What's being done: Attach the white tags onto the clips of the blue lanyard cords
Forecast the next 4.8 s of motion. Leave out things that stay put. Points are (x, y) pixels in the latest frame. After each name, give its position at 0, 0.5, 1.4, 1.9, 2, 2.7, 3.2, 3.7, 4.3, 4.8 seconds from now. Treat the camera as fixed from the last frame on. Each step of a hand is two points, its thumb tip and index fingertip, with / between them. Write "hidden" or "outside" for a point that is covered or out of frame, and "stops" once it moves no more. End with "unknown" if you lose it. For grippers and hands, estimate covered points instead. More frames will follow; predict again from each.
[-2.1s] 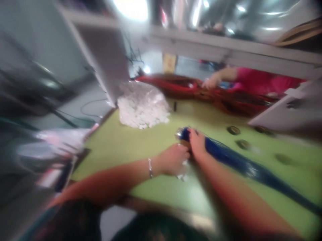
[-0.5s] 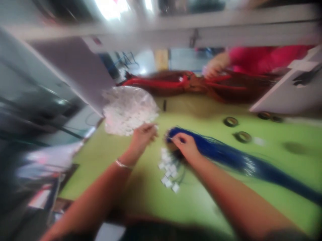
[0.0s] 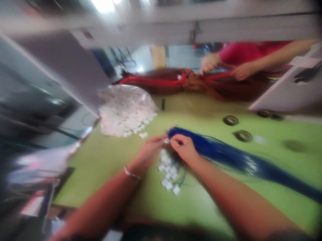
small white tag: (144, 135) (144, 135) (149, 135) (152, 136) (160, 140) (168, 144) stops
left hand: (167, 141)/(168, 137) (167, 144)/(168, 142) (147, 134)/(150, 134) (153, 137)/(155, 134) (161, 140)/(161, 138) (167, 142)/(167, 142) (167, 140)/(165, 146) stops
right hand: (172, 141)/(171, 144) (174, 144)/(172, 146) (174, 139)/(170, 135) (173, 142)/(169, 138) (173, 141)/(170, 137) (173, 141)/(173, 142) (172, 144)/(171, 145) stops

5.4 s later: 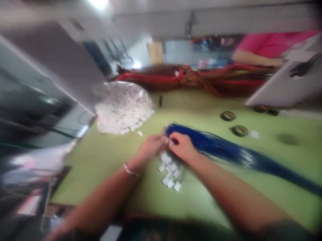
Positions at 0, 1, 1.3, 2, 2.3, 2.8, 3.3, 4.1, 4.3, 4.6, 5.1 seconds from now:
small white tag: (139, 134) (139, 134) (142, 133) (162, 137) (164, 138) (167, 139) (168, 139) hidden hidden hidden hidden
small white tag: hidden hidden hidden hidden hidden hidden hidden hidden hidden (139, 125) (163, 135)
left hand: (167, 139)/(166, 143) (168, 145)/(167, 145) (145, 133)/(144, 132) (163, 137)/(165, 135) (165, 139)/(165, 135) (167, 140)/(167, 138) (165, 141)/(166, 139) (138, 128)/(142, 128) (139, 128)/(142, 127) (138, 128)/(141, 128) (163, 135)/(164, 132)
right hand: (170, 142)/(169, 143) (170, 132)/(167, 135) (169, 135)/(169, 135) (169, 138)/(168, 141) (170, 139)/(168, 142) (170, 141)/(169, 144) (171, 140)/(171, 145) (172, 137)/(169, 133) (172, 138)/(172, 136) (172, 139)/(172, 137) (171, 139)/(170, 141)

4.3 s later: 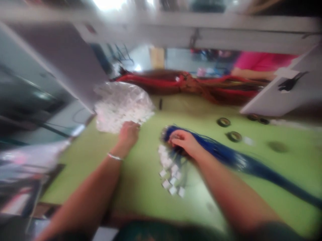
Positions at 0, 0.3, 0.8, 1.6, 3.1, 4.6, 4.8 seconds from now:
small white tag: hidden (139, 125) (163, 136) (166, 141) (171, 160) hidden hidden
left hand: (139, 129)/(141, 128) (137, 129)/(140, 128) (162, 136)/(164, 134) (165, 140)/(165, 140) (175, 158)/(177, 160) (158, 136)/(158, 134) (163, 140)/(163, 137)
right hand: (171, 140)/(171, 138) (171, 141)/(171, 139) (170, 141)/(169, 142) (170, 145)/(168, 148) (174, 131)/(169, 134) (171, 140)/(167, 141) (171, 142)/(168, 139)

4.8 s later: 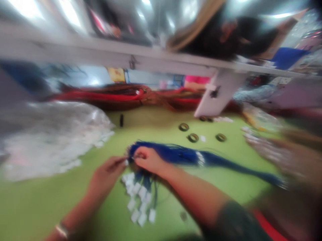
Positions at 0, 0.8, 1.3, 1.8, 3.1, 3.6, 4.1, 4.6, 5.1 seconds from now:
small white tag: hidden hidden hidden hidden (81, 162) (87, 154) (125, 161) (127, 163) (129, 164)
left hand: (126, 164)/(127, 159) (129, 163)/(126, 162) (129, 163)/(129, 163) (132, 164)/(131, 164) (86, 160)/(86, 160) (88, 157)/(93, 156) (126, 162)/(127, 158) (127, 165)/(126, 162) (127, 164)/(127, 163)
right hand: (136, 162)/(132, 160) (136, 162)/(136, 164) (136, 164)/(136, 165) (135, 166)/(134, 166) (140, 149)/(135, 148) (140, 146)/(135, 147) (131, 161)/(132, 161) (135, 164)/(134, 167) (136, 166)/(135, 169)

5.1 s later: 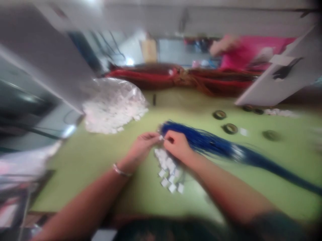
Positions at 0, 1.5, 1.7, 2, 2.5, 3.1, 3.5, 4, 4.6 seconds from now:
small white tag: (161, 138) (176, 167) hidden hidden hidden hidden hidden hidden hidden
small white tag: hidden hidden hidden hidden hidden hidden (124, 128) (155, 133) (160, 135)
left hand: (160, 138)/(160, 137) (172, 167)/(179, 164) unknown
right hand: (167, 141)/(166, 143) (165, 139)/(164, 136) (162, 142)/(164, 138) (161, 145)/(163, 138) (164, 135)/(164, 134) (165, 140)/(162, 140) (164, 140)/(161, 139) (165, 134)/(164, 136) (164, 136)/(164, 139)

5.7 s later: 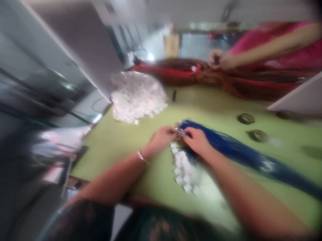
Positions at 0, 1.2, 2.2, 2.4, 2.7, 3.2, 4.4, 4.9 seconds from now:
small white tag: hidden (160, 120) (177, 133) (176, 133) (177, 133) (180, 134) (175, 138) (175, 138)
left hand: (178, 135)/(177, 135) (164, 123)/(164, 122) (180, 135)/(179, 135) (179, 131)/(177, 132) (179, 131)/(176, 131) (179, 132)/(177, 133) (161, 102)/(161, 99) (155, 121)/(157, 117)

